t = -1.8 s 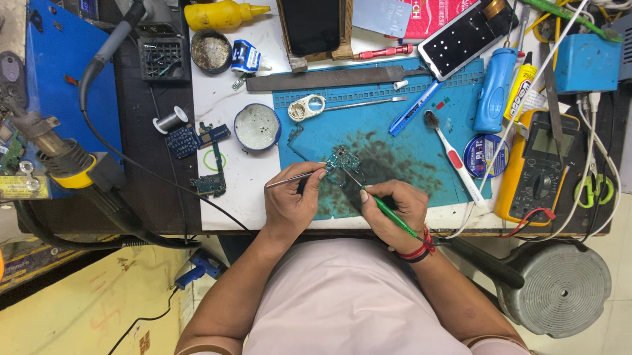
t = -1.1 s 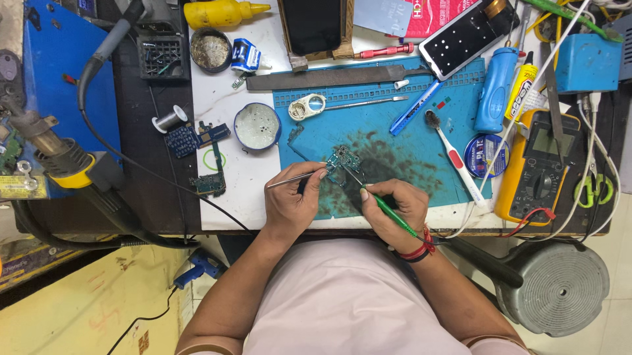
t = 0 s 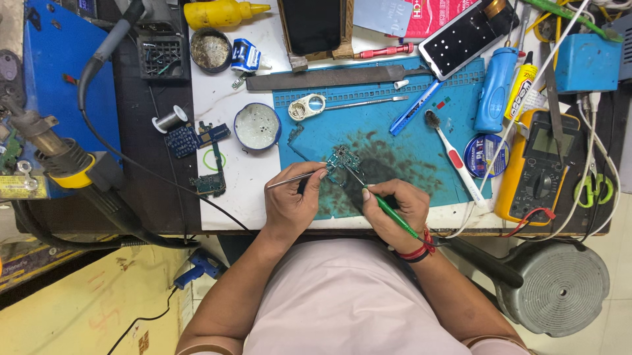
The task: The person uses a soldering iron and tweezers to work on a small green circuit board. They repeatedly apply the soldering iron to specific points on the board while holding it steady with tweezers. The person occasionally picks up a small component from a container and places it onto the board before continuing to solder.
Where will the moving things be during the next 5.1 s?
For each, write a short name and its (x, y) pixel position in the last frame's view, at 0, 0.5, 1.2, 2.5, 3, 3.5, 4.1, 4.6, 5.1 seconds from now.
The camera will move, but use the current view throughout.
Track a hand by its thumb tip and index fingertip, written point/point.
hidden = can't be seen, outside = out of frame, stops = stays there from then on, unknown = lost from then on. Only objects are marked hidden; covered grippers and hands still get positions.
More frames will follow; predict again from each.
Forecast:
right hand: (367, 190)/(371, 188) (368, 189)/(373, 189) (369, 190)/(372, 190) (370, 187)/(375, 185) (370, 187)/(375, 186) (372, 185)/(376, 184) (371, 185)/(374, 182) (369, 184)/(372, 181) (378, 183)/(380, 173)

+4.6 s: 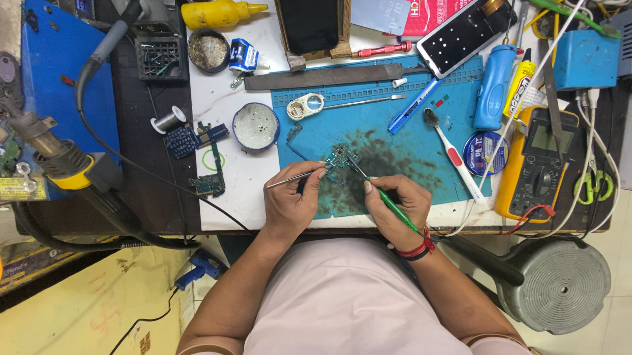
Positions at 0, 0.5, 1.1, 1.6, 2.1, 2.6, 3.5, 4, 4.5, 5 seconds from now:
green soldering iron: (387, 200) (395, 199) (346, 182) (355, 175) (401, 202) (391, 203) stops
metal tweezers: (295, 177) (295, 177) (273, 183) (263, 180) (299, 185) (301, 182) (300, 182) (301, 182) (301, 182) (302, 188)
small green circuit board: (341, 161) (341, 161) (326, 168) (323, 160) (335, 162) stops
left hand: (324, 171)/(322, 164) (323, 170)/(321, 164) (303, 173)/(303, 166) (291, 170)/(291, 164) (327, 178)/(327, 169) (327, 176)/(326, 169) (328, 176)/(327, 170) (328, 176)/(327, 170) stops
right hand: (369, 184)/(372, 181) (378, 183)/(380, 173) (345, 181)/(331, 155) (332, 162)/(338, 139) (383, 189)/(388, 184) (372, 190)/(377, 188) stops

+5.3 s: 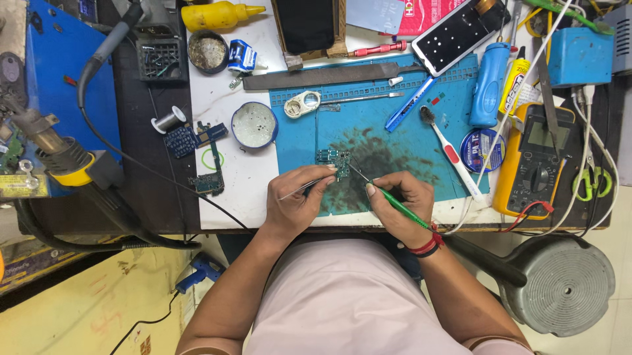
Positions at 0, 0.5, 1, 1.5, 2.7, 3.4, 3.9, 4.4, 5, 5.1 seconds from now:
green soldering iron: (390, 199) (390, 199) (389, 199) (389, 199) (389, 200) (408, 183) (353, 25) (345, 21) (382, 20) (378, 21)
metal tweezers: (304, 187) (306, 187) (307, 181) (307, 182) (307, 183) (302, 180) (270, 175) stops
left hand: (333, 178)/(333, 171) (334, 178)/(335, 171) (334, 179)/(333, 171) (334, 179)/(333, 171) (333, 179)/(332, 172) (329, 177)/(327, 169) (299, 166)/(301, 159) (297, 164)/(301, 158) (301, 161)/(305, 155) (302, 160)/(306, 155)
right hand: (372, 186)/(377, 184) (371, 186)/(377, 184) (371, 186)/(377, 184) (371, 187)/(377, 185) (371, 187)/(377, 186) (382, 165)/(386, 151) (287, 22)/outside (292, 15)/outside (332, 30)/outside (324, 32)/outside

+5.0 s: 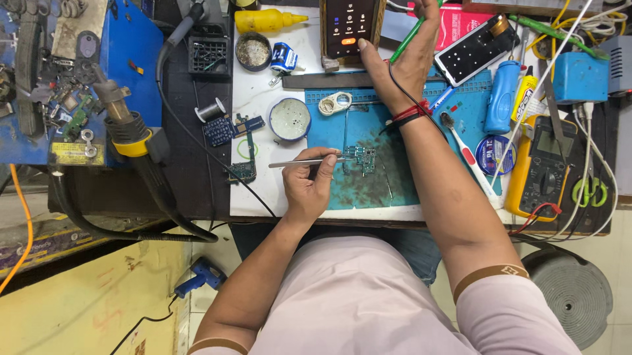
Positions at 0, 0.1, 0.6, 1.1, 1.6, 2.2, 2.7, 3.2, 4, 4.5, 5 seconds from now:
green soldering iron: (410, 35) (406, 36) (424, 103) (418, 192) (416, 195) (417, 194) stops
metal tweezers: (307, 162) (309, 162) (312, 163) (326, 169) (326, 168) (328, 168) (328, 169) (328, 168) (328, 168) (268, 166) (267, 132)
left hand: (336, 152)/(338, 148) (337, 151)/(339, 148) (342, 158)/(342, 154) (353, 166)/(350, 160) (352, 165)/(350, 159) (354, 164)/(351, 158) (354, 165)/(351, 160) (354, 165)/(351, 159) (354, 166)/(351, 161) (297, 147)/(293, 137) (291, 120)/(287, 113)
right hand: (364, 43)/outside (357, 44)/outside (410, 98)/(421, 71) (408, 181)/(409, 174) (401, 186)/(406, 186) (403, 184)/(409, 185) (403, 183)/(409, 184) (403, 182)/(409, 183) (405, 184)/(410, 184) (406, 180)/(409, 179) (405, 181)/(410, 178)

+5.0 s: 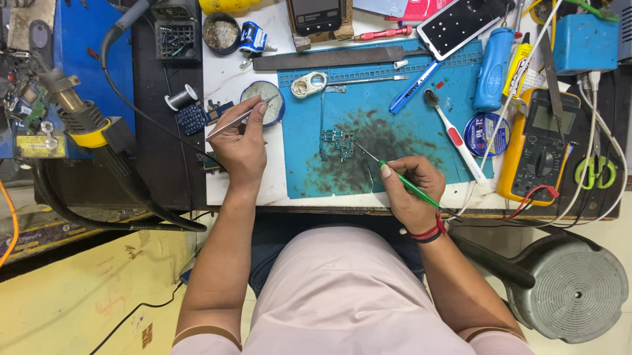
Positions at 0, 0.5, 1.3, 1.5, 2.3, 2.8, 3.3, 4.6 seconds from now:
metal tweezers: (238, 118) (240, 115) (276, 146) (307, 160) (315, 160) stops
left hand: (263, 105)/(259, 98) (267, 101)/(262, 94) (310, 137)/(308, 130) (338, 155)/(338, 146) (342, 153)/(341, 143) (342, 152)/(341, 142) (342, 152)/(340, 142) (341, 152)/(337, 145)

